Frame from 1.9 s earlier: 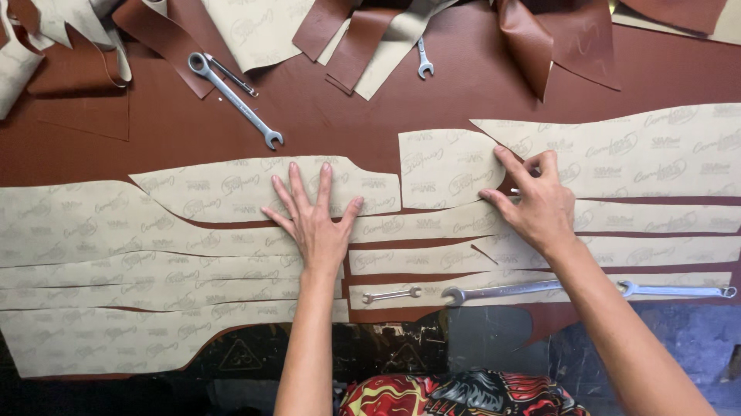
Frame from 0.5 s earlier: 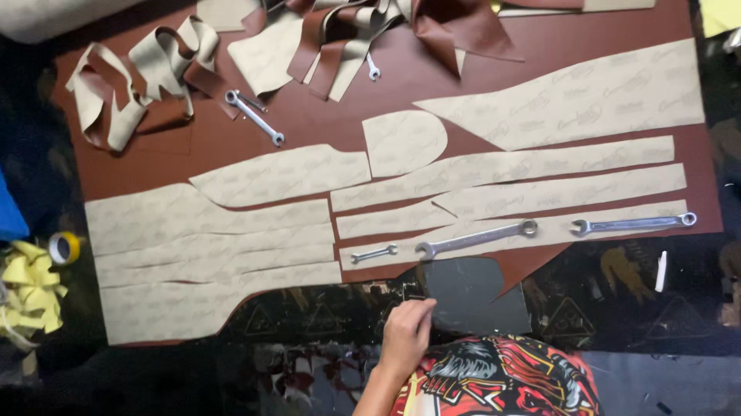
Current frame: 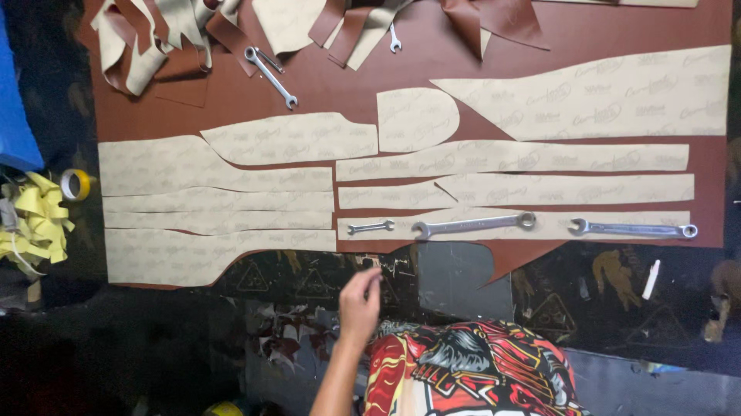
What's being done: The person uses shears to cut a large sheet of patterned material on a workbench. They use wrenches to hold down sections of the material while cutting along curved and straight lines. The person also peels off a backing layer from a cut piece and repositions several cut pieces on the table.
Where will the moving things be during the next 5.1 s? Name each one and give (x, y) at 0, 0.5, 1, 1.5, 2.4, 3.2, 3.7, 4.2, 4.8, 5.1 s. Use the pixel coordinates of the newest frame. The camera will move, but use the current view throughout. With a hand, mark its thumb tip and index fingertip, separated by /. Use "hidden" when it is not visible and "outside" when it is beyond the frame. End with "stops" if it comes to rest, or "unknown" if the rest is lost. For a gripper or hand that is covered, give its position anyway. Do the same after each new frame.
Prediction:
black tailor's shears: hidden (665, 297) (389, 218) (391, 223) (389, 211) (386, 203) (416, 226) (422, 225) (450, 228) (445, 226)
long curved beige piece with pointed tip: (292, 139) (292, 139) (292, 139) (292, 139) (292, 139) (292, 139) (292, 139) (292, 139) (292, 139) (283, 110)
thin beige trimmed sliver: hidden hidden hidden hidden hidden hidden (367, 124) (378, 120) (402, 179) (413, 205)
left hand: (375, 281)/(377, 271) (339, 151)/(345, 140) (357, 139)/(361, 122) (351, 137)/(359, 123) (354, 139)/(357, 120) (355, 140)/(355, 120) (360, 135)/(360, 114) (375, 105)/(374, 92) (395, 129)/(393, 126) (317, 126)/(304, 95)

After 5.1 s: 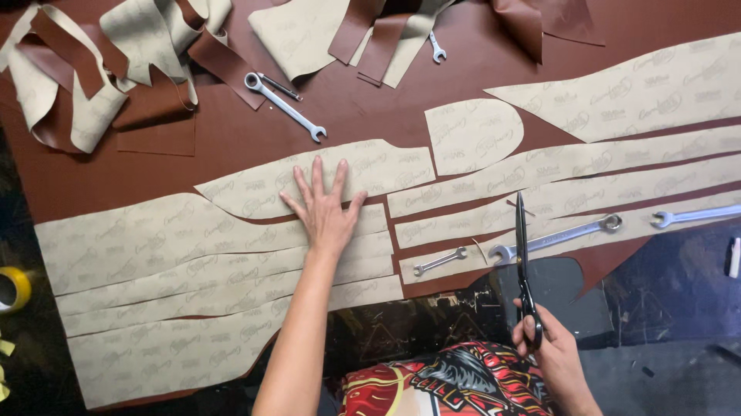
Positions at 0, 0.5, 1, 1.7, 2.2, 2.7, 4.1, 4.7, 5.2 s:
black tailor's shears: (523, 272) (518, 263) (541, 203) stops
long curved beige piece with pointed tip: (315, 177) (303, 182) (324, 178) (295, 191) (301, 188) (305, 194) (311, 197) stops
left hand: (367, 194)/(345, 162) (367, 193)/(345, 162) (209, 203)/(196, 189) (192, 210)/(180, 205) (188, 205)/(179, 202) (228, 228)/(199, 211) (236, 229)/(202, 211) (225, 284)/(201, 274) (326, 381)/(325, 371)
right hand: (527, 317)/(515, 303) (523, 311)/(516, 293) (573, 246)/(586, 224) (398, 180)/(407, 165) (395, 182)/(404, 168) (396, 194)/(397, 167) (404, 188)/(399, 164) (473, 230)/(475, 216) (555, 238)/(556, 221)

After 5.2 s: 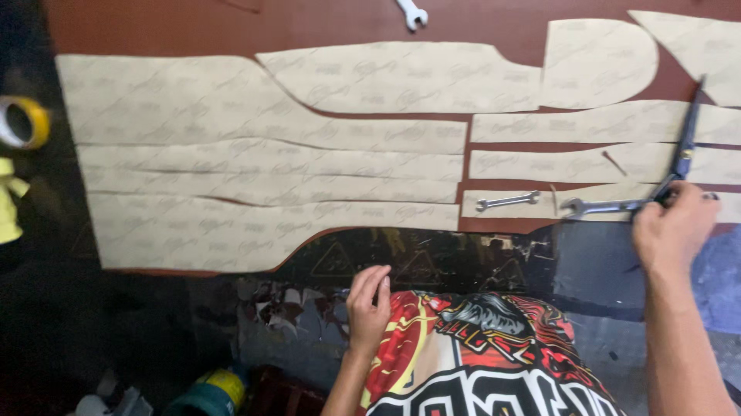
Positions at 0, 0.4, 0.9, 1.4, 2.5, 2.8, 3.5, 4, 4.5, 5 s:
black tailor's shears: (684, 159) (684, 159) (684, 159) (684, 159) (684, 159) (684, 159) (684, 159) (684, 159) (684, 159) (498, 120)
large steel combination wrench: (628, 206) (628, 206) (586, 175) (529, 125) (36, 220) (19, 214) stops
silver ratchet wrench: (408, 9) (408, 9) (408, 9) (408, 9) (408, 9) (408, 9) (313, 112) (271, 196) (253, 195) (253, 195)
left hand: (380, 278)/(380, 267) (373, 285)/(374, 275) (353, 288)/(352, 278) (246, 270)/(242, 262) (178, 259)/(146, 247) (198, 284)/(185, 267) (237, 244)/(235, 208) (244, 240)/(237, 213) (258, 251)/(256, 234) (290, 256)/(293, 241)
right hand: (657, 215)/(670, 199) (609, 204)/(615, 195) (586, 175)/(586, 168) (517, 126)/(517, 124) (216, 216)/(210, 215) (330, 105)/(327, 106) (343, 120)/(317, 117) (322, 205)/(317, 195) (404, 168)/(403, 162) (459, 137)/(490, 115)

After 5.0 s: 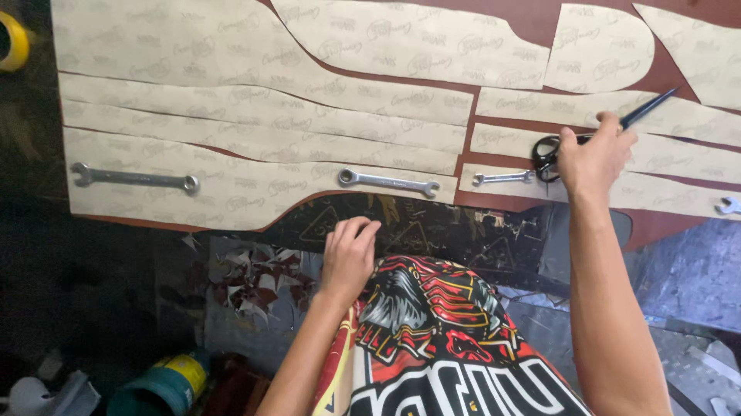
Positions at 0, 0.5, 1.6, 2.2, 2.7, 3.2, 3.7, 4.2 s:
black tailor's shears: (619, 126) (588, 137) (579, 124) (520, 241) (513, 187) (493, 181) (484, 185) (483, 184)
left hand: (373, 239)/(378, 224) (415, 201)/(418, 179) (324, 236)/(328, 222) (341, 185)/(347, 176) (341, 175)/(344, 165) (382, 187)/(379, 177) (388, 180)/(387, 170) (382, 188)/(374, 180)
right hand: (566, 133)/(606, 117) (443, 205)/(448, 186) (544, 137)/(555, 147) (566, 276)/(554, 276) (556, 206)/(538, 204) (545, 197)/(526, 194) (533, 200)/(516, 199) (533, 197)/(516, 193)

